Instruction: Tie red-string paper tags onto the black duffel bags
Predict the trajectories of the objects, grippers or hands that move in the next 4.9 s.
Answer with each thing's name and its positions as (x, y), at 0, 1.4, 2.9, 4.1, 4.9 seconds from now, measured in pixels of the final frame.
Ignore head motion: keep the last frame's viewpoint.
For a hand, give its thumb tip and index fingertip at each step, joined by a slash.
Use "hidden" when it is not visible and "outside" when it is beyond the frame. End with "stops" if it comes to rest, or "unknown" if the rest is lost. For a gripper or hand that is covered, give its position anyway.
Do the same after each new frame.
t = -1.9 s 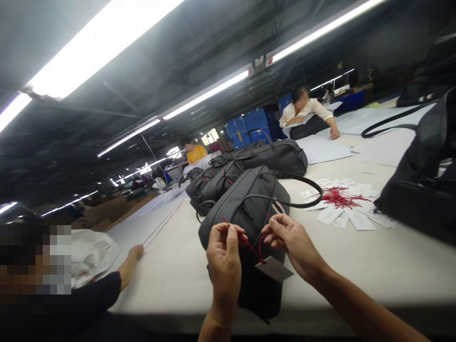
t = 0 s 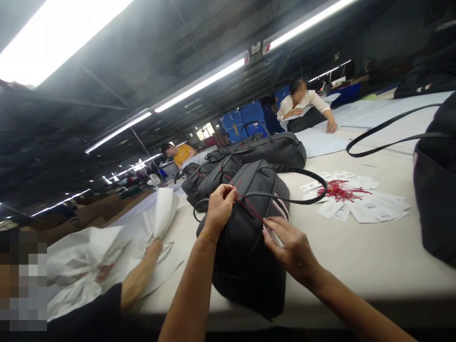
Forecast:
white paper tag with red string: (275, 237) (278, 237) (270, 235) (265, 217) (264, 214)
left hand: (240, 189)/(236, 192) (238, 190)/(237, 193) (246, 198)/(234, 185) (235, 188)/(233, 186) (238, 193)/(239, 197)
right hand: (267, 231)/(261, 222) (244, 205)/(242, 205) unknown

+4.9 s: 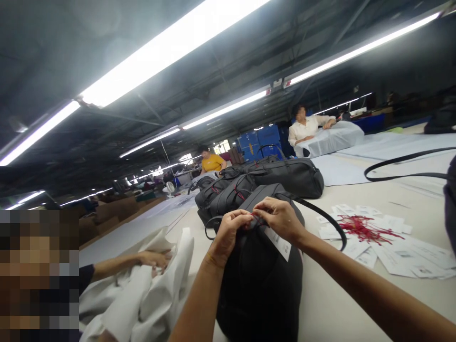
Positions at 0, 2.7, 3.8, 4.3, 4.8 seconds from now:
white paper tag with red string: (279, 243) (293, 247) (274, 241) (277, 239) (278, 241)
left hand: (253, 217)/(253, 221) (250, 212)/(247, 211) (253, 216)/(257, 214) (260, 221)/(256, 219) (252, 215)/(252, 218)
right hand: (255, 211)/(253, 213) (249, 219)/(246, 213) (253, 217)/(253, 219) (254, 221)/(257, 224) (252, 221)/(254, 224)

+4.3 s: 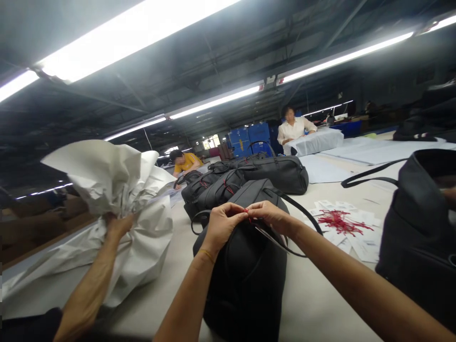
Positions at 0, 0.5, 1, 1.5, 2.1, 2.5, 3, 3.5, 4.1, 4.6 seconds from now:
white paper tag with red string: (265, 233) (267, 234) (266, 232) (265, 239) (262, 249) (264, 247) (278, 240) (279, 253) (278, 248) (275, 252)
left hand: (250, 215)/(246, 213) (242, 209)/(241, 212) (245, 211)/(245, 212) (238, 207)/(238, 210) (240, 208)/(239, 206) (244, 211)/(243, 209) (246, 212)/(244, 213) (251, 214)/(248, 215) (251, 216)/(255, 214) (254, 219)/(253, 222)
right hand: (244, 214)/(246, 217) (242, 215)/(243, 218) (244, 214)/(245, 218) (241, 216)/(240, 216) (240, 218)/(240, 218) (245, 216)/(241, 216) (244, 216)/(240, 216) (249, 216)/(244, 216) (254, 217)/(252, 220) (257, 219)/(256, 225)

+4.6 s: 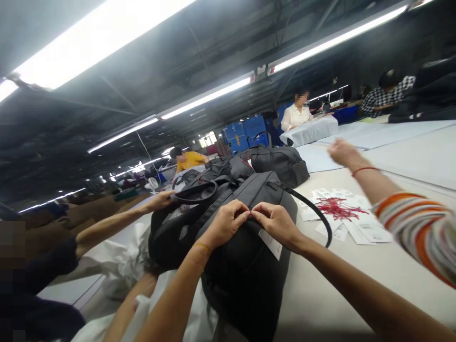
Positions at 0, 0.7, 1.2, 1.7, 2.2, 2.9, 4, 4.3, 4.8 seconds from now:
white paper tag with red string: (271, 243) (275, 248) (270, 252) (268, 252) (267, 256) (274, 243) (279, 232) (278, 261) (286, 283)
black duffel bag: (249, 256) (249, 256) (249, 256) (249, 256) (249, 256) (249, 256) (249, 256) (251, 251) (245, 247)
left hand: (249, 213)/(249, 216) (249, 216)/(248, 222) (254, 220)/(251, 222) (250, 215)/(243, 226) (245, 214)/(241, 226) (244, 209)/(244, 208) (251, 218)/(254, 212) (243, 206)/(244, 210) (236, 202)/(241, 211)
right hand: (252, 213)/(252, 218) (254, 218)/(253, 222) (253, 219)/(251, 222) (250, 222)/(243, 219) (249, 226)/(242, 225) (289, 258)/(282, 254) (252, 234)/(244, 228) (254, 225)/(244, 215) (254, 228)/(248, 222)

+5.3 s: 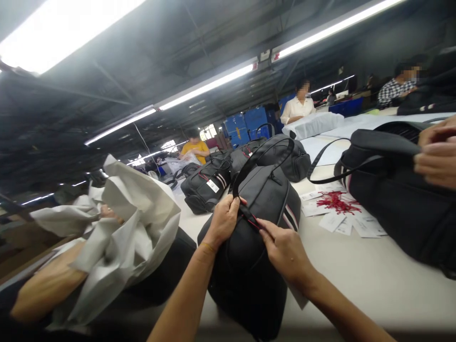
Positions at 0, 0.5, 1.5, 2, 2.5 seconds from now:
white paper tag with red string: (298, 294) (252, 269) (287, 253) (295, 246) (295, 246)
black duffel bag: (253, 249) (252, 249) (250, 245) (251, 237) (252, 238)
left hand: (240, 198)/(246, 204) (236, 197)/(242, 203) (238, 193)/(241, 201) (235, 194)/(238, 199) (236, 194)/(236, 197)
right hand: (263, 231)/(255, 220) (285, 244)/(279, 235) (274, 262)/(284, 249) (313, 270)/(309, 265) (325, 272)/(321, 275)

